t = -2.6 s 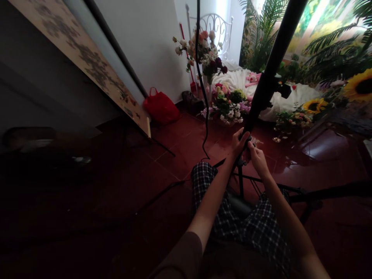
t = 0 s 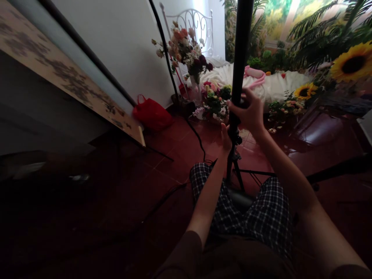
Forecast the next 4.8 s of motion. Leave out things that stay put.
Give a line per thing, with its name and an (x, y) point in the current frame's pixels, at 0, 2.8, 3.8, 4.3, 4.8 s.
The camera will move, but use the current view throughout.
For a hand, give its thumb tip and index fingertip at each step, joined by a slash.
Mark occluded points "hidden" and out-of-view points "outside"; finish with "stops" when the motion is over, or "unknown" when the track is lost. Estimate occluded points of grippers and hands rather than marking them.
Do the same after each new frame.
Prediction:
left hand: (221, 124)/(237, 132) (228, 124)/(234, 132) (232, 125)/(234, 131) unknown
right hand: (226, 99)/(231, 92) (242, 136)/(241, 144) (232, 143)/(239, 145) (235, 140)/(239, 146) (235, 139)/(238, 154)

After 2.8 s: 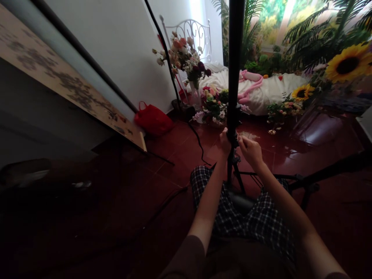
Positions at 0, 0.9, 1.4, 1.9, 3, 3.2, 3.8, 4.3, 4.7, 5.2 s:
black light stand: (349, 163) (349, 163) (349, 163) (349, 163) outside outside outside outside outside outside
right hand: (239, 138)/(239, 146) (230, 145)/(238, 146) (233, 142)/(237, 148) (233, 141)/(236, 156) outside outside outside/(368, 165) outside/(371, 166) outside outside

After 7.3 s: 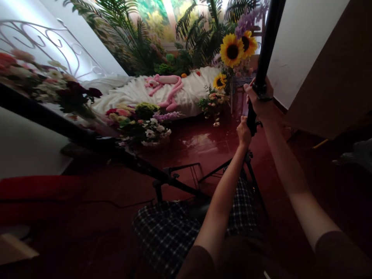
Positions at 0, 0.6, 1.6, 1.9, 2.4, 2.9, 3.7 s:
left hand: (240, 116)/(253, 121) (241, 116)/(253, 122) (241, 116)/(252, 124) (241, 116)/(252, 124) (242, 116)/(252, 123) (242, 116)/(252, 124) (244, 127)/(250, 130)
right hand: (240, 90)/(248, 94) (240, 95)/(243, 95) (263, 119)/(257, 122) (263, 117)/(262, 125) (254, 115)/(257, 119) (264, 119)/(259, 122) (264, 112)/(263, 124)

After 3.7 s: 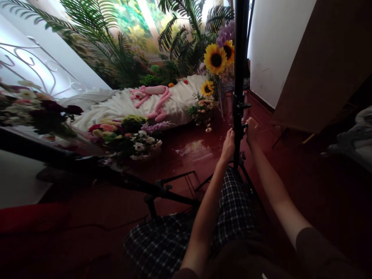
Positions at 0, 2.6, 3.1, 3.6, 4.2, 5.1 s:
black light stand: (99, 170) (53, 182) (66, 176) (67, 178) (63, 178) (5, 189)
black light stand: (238, 119) (209, 149) stops
right hand: (249, 115)/(250, 126) (113, 187)/(138, 192) (131, 193)/(146, 189) (98, 191)/(110, 175) (121, 192)/(125, 182) (123, 199)/(125, 191)

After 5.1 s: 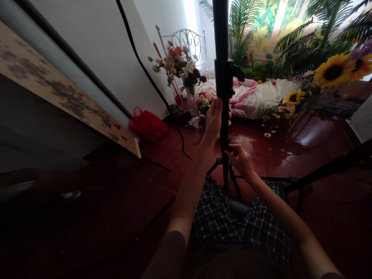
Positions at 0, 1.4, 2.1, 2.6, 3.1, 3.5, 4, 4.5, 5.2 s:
black light stand: (224, 116) (226, 120) (228, 119) (231, 119) (232, 125) (242, 120) (261, 129) stops
black light stand: (343, 163) (343, 163) (343, 163) (343, 163) (343, 163) (343, 163) outside outside outside
left hand: (219, 98)/(229, 103) (221, 110)/(232, 117) (221, 116)/(232, 130) (227, 114)/(236, 129) (218, 119)/(230, 130) (225, 139)/(224, 136) (313, 173)/(310, 162) outside (368, 155)/(357, 154)
right hand: (227, 152)/(228, 148) (229, 147)/(235, 151) (230, 152)/(238, 148) (234, 149)/(241, 147) (304, 184)/(302, 184) outside (348, 145)/(350, 149) unknown

